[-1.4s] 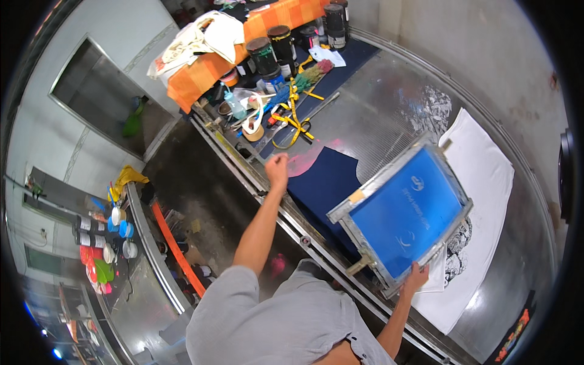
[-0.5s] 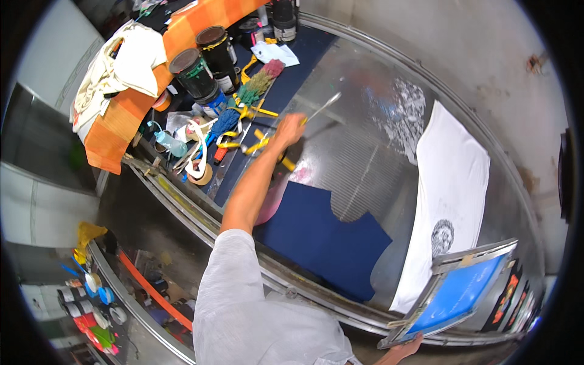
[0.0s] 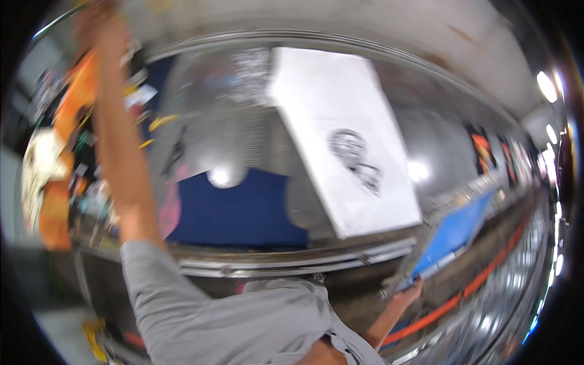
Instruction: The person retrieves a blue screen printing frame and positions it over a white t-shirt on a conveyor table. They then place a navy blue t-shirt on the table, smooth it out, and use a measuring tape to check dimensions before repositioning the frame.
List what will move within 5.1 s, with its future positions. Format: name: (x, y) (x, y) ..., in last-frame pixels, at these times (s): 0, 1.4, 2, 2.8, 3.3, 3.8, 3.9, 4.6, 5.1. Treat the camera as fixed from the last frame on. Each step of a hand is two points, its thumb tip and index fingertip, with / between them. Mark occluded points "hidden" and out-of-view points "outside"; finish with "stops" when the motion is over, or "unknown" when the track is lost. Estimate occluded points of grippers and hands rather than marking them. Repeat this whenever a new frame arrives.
blue screen printing frame: (452, 233) (473, 141) (452, 119) (459, 127) stops
yellow and white measuring tape: (146, 114) (377, 170) (379, 190) (397, 190) (363, 180) (411, 198) (419, 196) (381, 196) (393, 186)
yellow-handled T wrench: (68, 16) (421, 184) (419, 190) (420, 188) (438, 189) (459, 179) stops
left hand: (109, 12)/(111, 4) (420, 191)/(419, 189) (421, 192)/(418, 191) (443, 218)/(439, 222) (423, 167)/(418, 166) (443, 199)/(441, 197) (452, 205)/(450, 205) (375, 187)/(372, 181) (430, 205)/(427, 208)
right hand: (421, 277)/(418, 270) (457, 164)/(457, 162) (439, 135)/(443, 134) (438, 194)/(439, 187) (458, 188)/(457, 185) (468, 191)/(470, 184) (457, 200)/(459, 184) (442, 200)/(439, 202) (439, 202)/(437, 204)

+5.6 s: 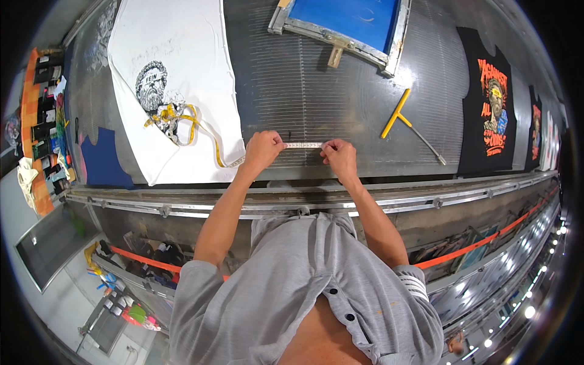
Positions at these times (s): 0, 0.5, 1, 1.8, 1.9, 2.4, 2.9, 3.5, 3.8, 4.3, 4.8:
blue screen printing frame: (343, 13) (343, 13) (343, 13) (343, 13) (343, 13) (343, 13) outside (388, 83) (365, 97) (360, 105) (360, 104)
yellow-handled T wrench: (410, 125) (410, 125) (410, 125) (410, 125) (410, 125) (410, 125) (444, 101) (457, 103) stops
left hand: (285, 145)/(279, 146) (285, 145)/(277, 147) (286, 145)/(277, 147) (285, 145)/(270, 144) (282, 143)/(263, 133) (321, 165)/(309, 141) (322, 55)/(323, 58) (375, 169)/(376, 176) (346, 189)/(345, 191) (237, 158)/(223, 153) (211, 138)/(205, 136)
right hand: (325, 145)/(324, 148) (326, 144)/(325, 148) (326, 145)/(326, 149) (326, 145)/(335, 150) (325, 144)/(335, 149) (396, 137)/(402, 130) (442, 129)/(443, 131) (413, 99)/(416, 103) (405, 121)/(412, 120) (407, 133)/(411, 127) (406, 136)/(409, 132)

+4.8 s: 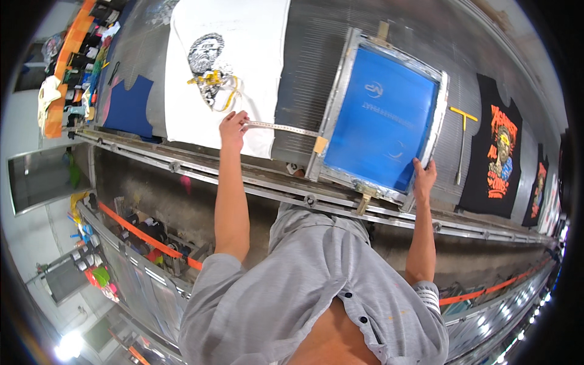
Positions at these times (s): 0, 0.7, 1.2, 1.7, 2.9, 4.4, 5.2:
blue screen printing frame: (381, 119) (348, 114) (347, 117) (345, 118) (417, 137) stops
left hand: (242, 115)/(237, 113) (270, 128)/(258, 119) (291, 148)/(279, 129) (290, 147)/(277, 129) (304, 158)/(300, 158) (294, 145)/(287, 145) (294, 144)/(288, 145)
right hand: (416, 159)/(420, 157) (387, 153)/(398, 151) (383, 153)/(397, 148) (381, 154)/(396, 148) (385, 164)/(383, 166) (341, 153)/(343, 158) (341, 152)/(344, 157)

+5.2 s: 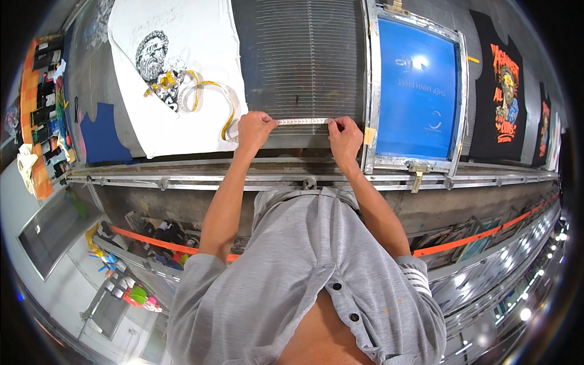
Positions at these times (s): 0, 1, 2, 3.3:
blue screen printing frame: (416, 91) (416, 91) (335, 75) (329, 85)
yellow-handled T wrench: (474, 61) (474, 61) (474, 61) (468, 81)
left hand: (278, 122)/(271, 124) (323, 148)/(315, 119) (282, 139)/(267, 133) (310, 165)/(312, 156)
right hand: (332, 119)/(337, 123) (348, 116)/(352, 119) (390, 119)/(396, 116) (459, 107)/(465, 102)

